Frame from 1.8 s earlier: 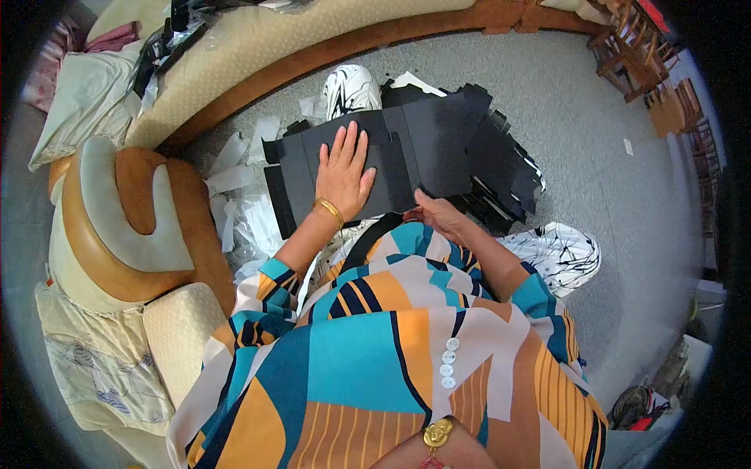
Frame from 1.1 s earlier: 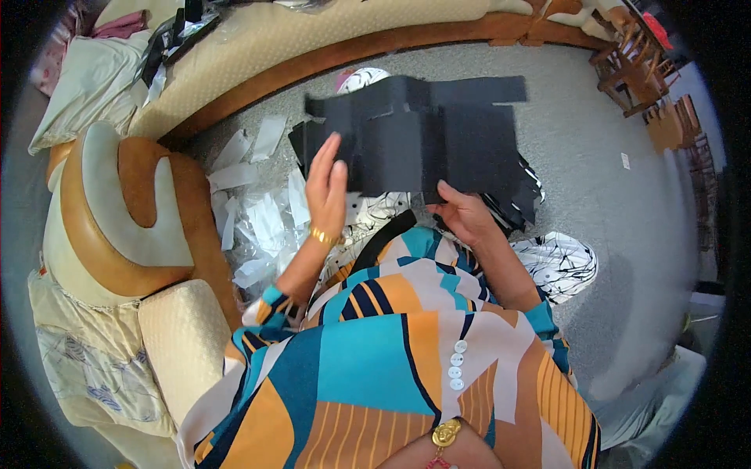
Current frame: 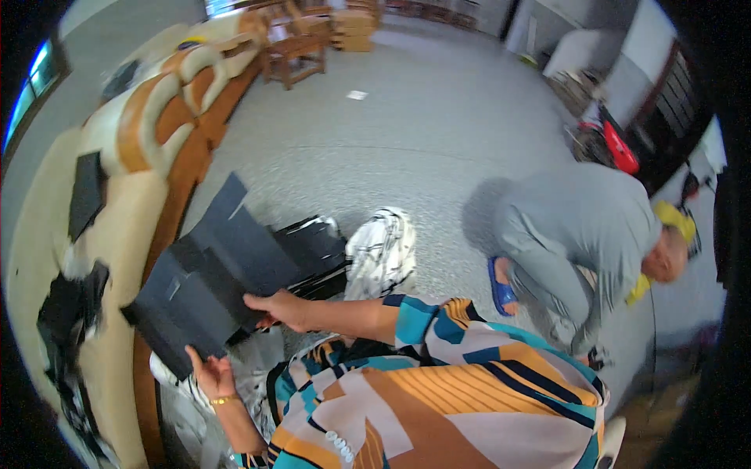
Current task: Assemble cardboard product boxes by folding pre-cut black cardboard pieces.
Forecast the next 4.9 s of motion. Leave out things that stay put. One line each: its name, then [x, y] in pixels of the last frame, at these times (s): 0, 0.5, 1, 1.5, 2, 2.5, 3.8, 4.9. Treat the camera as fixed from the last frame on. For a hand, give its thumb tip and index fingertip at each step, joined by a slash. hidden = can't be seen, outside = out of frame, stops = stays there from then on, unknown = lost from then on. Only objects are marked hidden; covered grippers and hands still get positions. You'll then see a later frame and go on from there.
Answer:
flat black cardboard sheet with slots: [209, 279] [217, 274] [247, 283] [270, 278] [287, 271] [282, 274] [285, 273] [287, 282]
left hand: [189, 348]/[198, 342] [189, 327]/[203, 325] [206, 321]/[212, 324] [218, 311]/[224, 318] [237, 296]/[236, 299] [233, 302]/[230, 303] [235, 285]/[219, 263] [265, 309]/[246, 269]
right hand: [245, 296]/[245, 311] [267, 251]/[264, 256] [292, 267]/[290, 268] [308, 259]/[312, 258] [325, 254]/[329, 256] [324, 258]/[333, 257] [343, 253]/[344, 248] [308, 282]/[306, 243]

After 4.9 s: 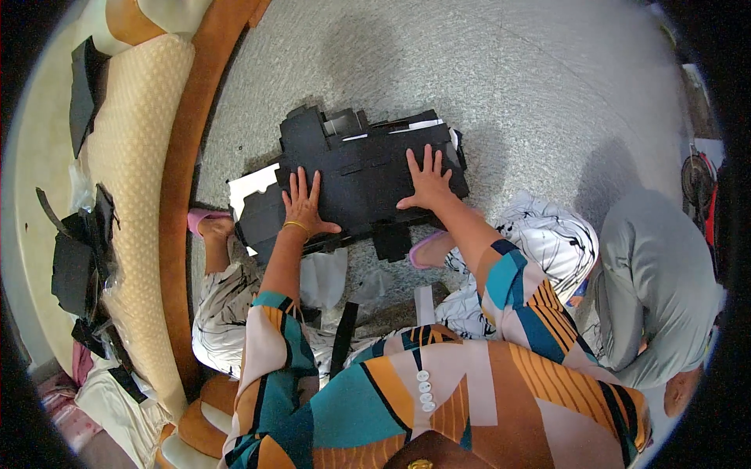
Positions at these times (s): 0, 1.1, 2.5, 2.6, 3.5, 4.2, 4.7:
black cardboard box with long flaps: hidden hidden [259, 378] [242, 392] [281, 320] [270, 361] [370, 438]
left hand: [337, 232]/[317, 171] [258, 239]/[234, 199] [259, 400]/[255, 392] [249, 411]/[245, 404] [285, 374]/[273, 366] [261, 384]/[248, 378] outside
right hand: [403, 208]/[412, 150] [379, 219]/[374, 197] [296, 270]/[295, 276] [301, 273]/[298, 279] [358, 320]/[355, 294] [372, 431]/[353, 452] [404, 445]/[403, 434]

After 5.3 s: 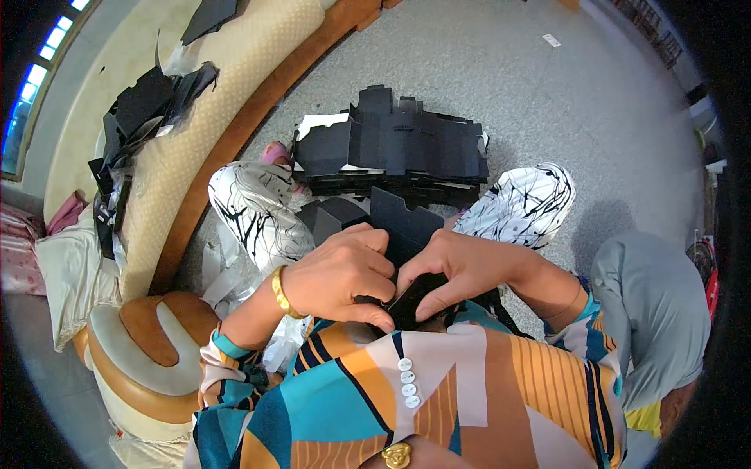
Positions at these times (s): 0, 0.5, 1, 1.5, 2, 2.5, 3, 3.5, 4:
black cardboard box with long flaps: [393, 234] [402, 255] [403, 277] [417, 243] [445, 221] [497, 182] [427, 133] [386, 132] [299, 137]
left hand: [387, 333]/[371, 297] [388, 322]/[373, 298] [362, 310]/[352, 289] [381, 285]/[350, 256] [247, 204]/[254, 237] [260, 252]/[276, 270] [351, 171]/[420, 161] [317, 162]/[330, 145] [250, 184]/[248, 164]
right hand: [420, 319]/[406, 299] [419, 313]/[415, 297] [444, 335]/[440, 328] [443, 235]/[448, 227] [589, 126]/[579, 132] [630, 113]/[628, 150] [640, 69]/[646, 121] [544, 101]/[537, 113] [472, 88]/[440, 88]

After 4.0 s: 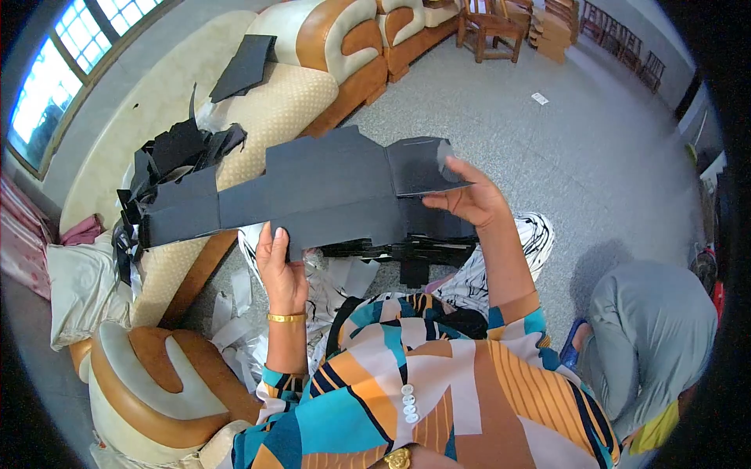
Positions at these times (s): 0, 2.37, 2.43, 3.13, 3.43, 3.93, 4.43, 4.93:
black cardboard box with long flaps: [323, 197] [311, 173] [305, 175] [294, 168] [292, 171] [310, 183] [318, 197] [340, 193]
left hand: [282, 231]/[280, 215] [250, 222]/[245, 205] [246, 223]/[243, 205] [234, 207]/[227, 196] [234, 211]/[222, 195] [261, 230]/[239, 204] [239, 222]/[248, 214] [287, 200]/[300, 201]
right hand: [452, 157]/[430, 159] [562, 271]/[566, 269] [538, 281]/[542, 278] [488, 281]/[491, 284] [489, 288]/[490, 288] [485, 287]/[487, 285] [485, 287]/[487, 283] [551, 176]/[547, 166]

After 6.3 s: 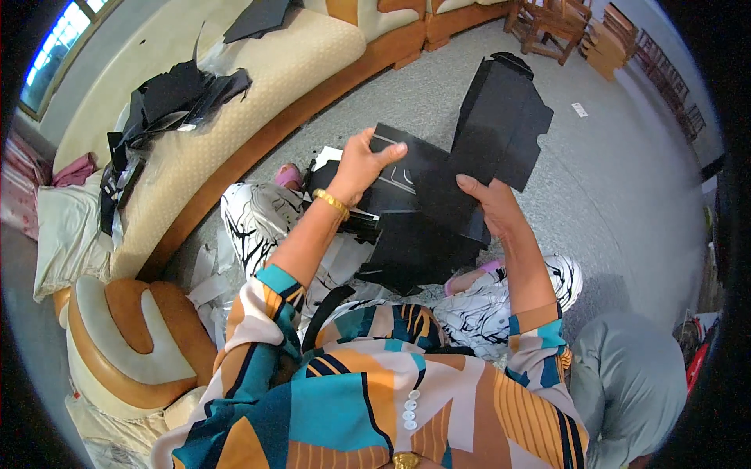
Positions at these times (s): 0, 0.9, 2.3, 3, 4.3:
black cardboard box with long flaps: [434, 188] [415, 176] [400, 178] [390, 95] [393, 195]
left hand: [401, 146]/[395, 139] [405, 190]/[428, 189] [389, 198]/[394, 191] [388, 107]/[379, 109] [392, 188]/[398, 191]
right hand: [462, 179]/[456, 173] [476, 168]/[465, 164] [453, 169]/[459, 156] [489, 160]/[488, 147] [492, 212]/[492, 218]

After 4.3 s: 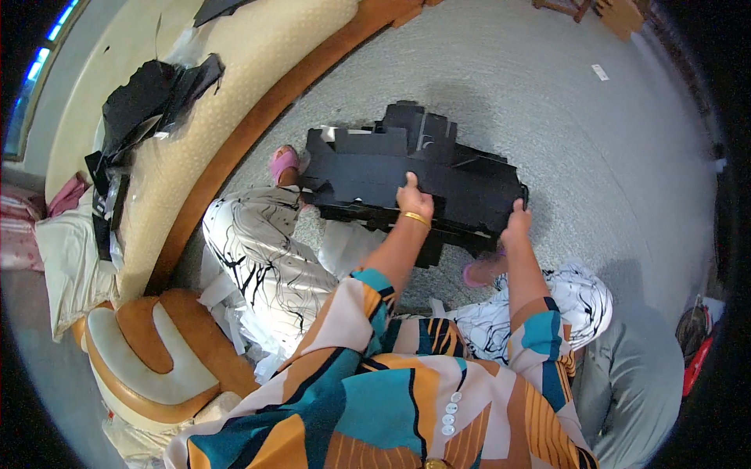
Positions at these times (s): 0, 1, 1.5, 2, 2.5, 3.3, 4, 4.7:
black cardboard box with long flaps: [405, 178] [414, 186] [416, 191] [424, 181] [423, 185] [421, 186] [414, 180] [398, 176]
left hand: [404, 172]/[410, 172] [417, 206]/[413, 163] unknown
right hand: [517, 196]/[516, 200] [515, 206]/[517, 213] [512, 208]/[510, 218] [490, 196]/[516, 189] [460, 181]/[490, 174] [474, 192]/[498, 184] [438, 174]/[473, 171] [446, 177]/[472, 171]

